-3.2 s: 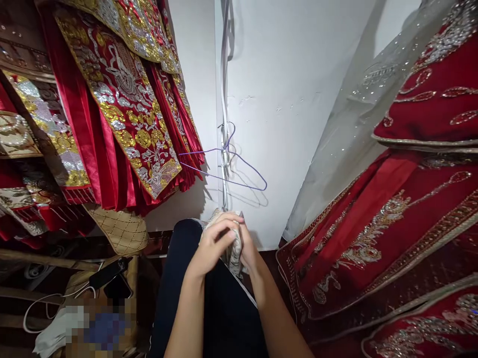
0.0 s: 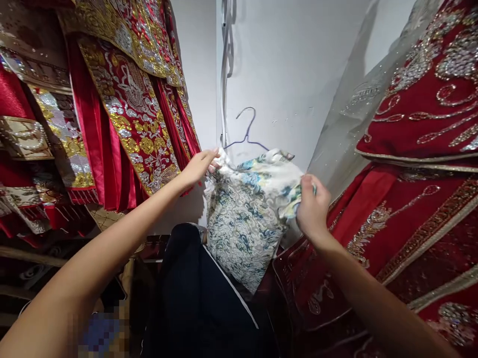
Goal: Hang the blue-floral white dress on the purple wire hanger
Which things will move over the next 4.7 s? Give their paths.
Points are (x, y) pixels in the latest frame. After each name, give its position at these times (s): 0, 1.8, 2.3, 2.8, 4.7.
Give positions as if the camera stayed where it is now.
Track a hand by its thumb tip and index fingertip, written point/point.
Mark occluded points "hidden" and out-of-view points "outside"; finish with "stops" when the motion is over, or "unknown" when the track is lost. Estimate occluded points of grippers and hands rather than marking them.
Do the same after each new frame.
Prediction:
blue-floral white dress: (246, 214) (220, 218) (222, 212) (222, 207) (231, 233)
purple wire hanger: (247, 145) (216, 168) stops
left hand: (219, 151)/(222, 160) (214, 214)/(216, 216) (230, 235)/(229, 230) (227, 236)/(228, 237) (217, 238)/(212, 238)
right hand: (304, 179)/(292, 184) (240, 210)/(236, 218) (224, 228)/(225, 239) (226, 174)/(225, 180) (228, 207)/(225, 196)

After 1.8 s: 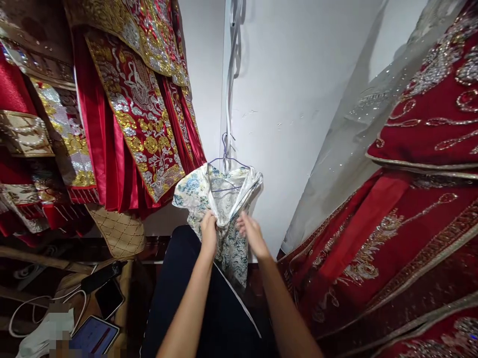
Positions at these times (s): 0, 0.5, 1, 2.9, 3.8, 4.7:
blue-floral white dress: (224, 221) (226, 214) (226, 209) (236, 236) (222, 222) (230, 214)
left hand: (218, 216)/(220, 218) (234, 239)/(233, 233) (230, 239)/(231, 240) (221, 241)/(215, 241) (189, 206)/(183, 213) (195, 168)/(196, 167)
right hand: (245, 213)/(240, 220) (228, 231)/(229, 242) (231, 176)/(230, 181) (233, 210)/(230, 198) (252, 190)/(249, 192) (264, 182)/(267, 183)

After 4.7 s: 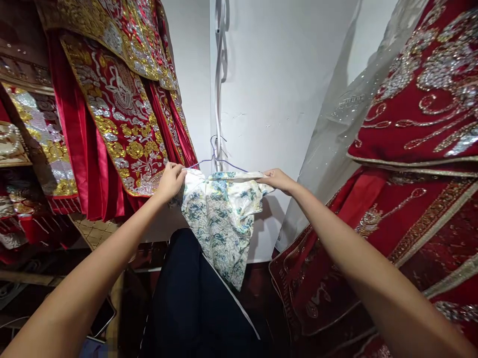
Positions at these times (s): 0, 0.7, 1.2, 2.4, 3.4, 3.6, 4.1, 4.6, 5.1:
blue-floral white dress: (223, 217) (232, 219) (233, 219) (214, 225) (221, 226) (215, 222) (217, 222) stops
purple wire hanger: (217, 165) (217, 163) (217, 162) (216, 180) (218, 174) stops
left hand: (186, 172)/(187, 171) (193, 171)/(196, 164) (186, 174)/(188, 179) (178, 185)/(187, 188) (200, 231)/(190, 224) (203, 241)/(192, 233) (213, 248)/(203, 232) (216, 253)/(208, 233) (217, 248)/(211, 238)

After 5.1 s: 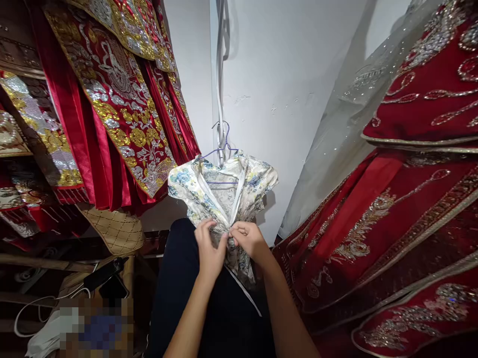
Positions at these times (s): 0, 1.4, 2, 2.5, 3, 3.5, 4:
blue-floral white dress: (224, 211) (227, 207) (228, 229) (232, 250) (234, 222) (218, 222) (218, 219)
left hand: (222, 235)/(215, 225) (202, 154)/(204, 158) (189, 219)/(191, 222) (225, 210)/(229, 210) (213, 239)/(203, 241) (185, 219)/(176, 224) (180, 199)/(177, 204)
right hand: (232, 233)/(232, 239) (228, 184)/(232, 189) (231, 219)/(231, 225) (226, 225)/(220, 222) (251, 172)/(249, 176) (243, 188)/(239, 188) (248, 185)/(243, 184)

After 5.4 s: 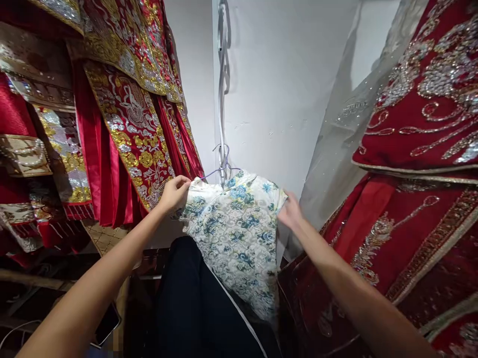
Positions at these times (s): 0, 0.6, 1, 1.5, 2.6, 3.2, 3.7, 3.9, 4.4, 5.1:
blue-floral white dress: (235, 237) (238, 221) (216, 278) (212, 229) (236, 226) (232, 226) (226, 211) (223, 209) (216, 216) (224, 227)
purple wire hanger: (223, 171) (236, 155) (216, 196) (207, 185) (223, 166) (219, 178) stops
left hand: (190, 181)/(191, 182) (208, 171)/(206, 162) (219, 225)/(215, 223) (193, 180)/(198, 175) (199, 196)/(198, 189) (209, 201)/(205, 207) (207, 210)/(206, 217) (201, 210)/(201, 217) (207, 220)/(208, 227) (226, 256)/(227, 258)
right hand: (278, 188)/(263, 187) (278, 171)/(272, 176) (227, 283)/(213, 256) (256, 185)/(256, 180) (275, 167)/(271, 169) (268, 192)/(269, 190) (222, 231)/(220, 227) (217, 227)/(215, 225) (217, 232)/(217, 230) (227, 243)/(235, 243)

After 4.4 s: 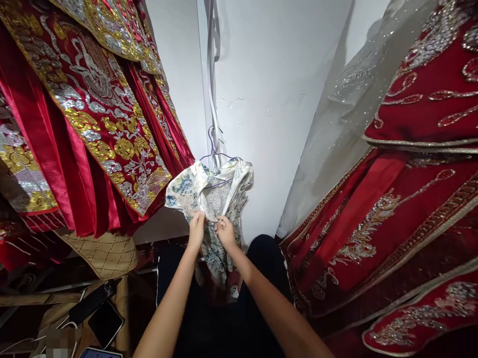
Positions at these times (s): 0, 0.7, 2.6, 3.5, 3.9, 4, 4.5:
blue-floral white dress: (215, 207) (226, 219) (225, 203) (232, 227) (268, 263) (265, 264) (229, 255)
left hand: (206, 213)/(207, 220) (230, 248)/(233, 251) (174, 213)/(177, 215) (208, 216)/(212, 221) (282, 251)/(286, 255) (277, 251)/(282, 250) (219, 248)/(215, 258)
right hand: (218, 223)/(217, 222) (232, 235)/(239, 234) (241, 214)/(239, 202) (237, 233)/(234, 228) (253, 244)/(251, 248) (261, 238)/(248, 245) (238, 219)/(230, 217)

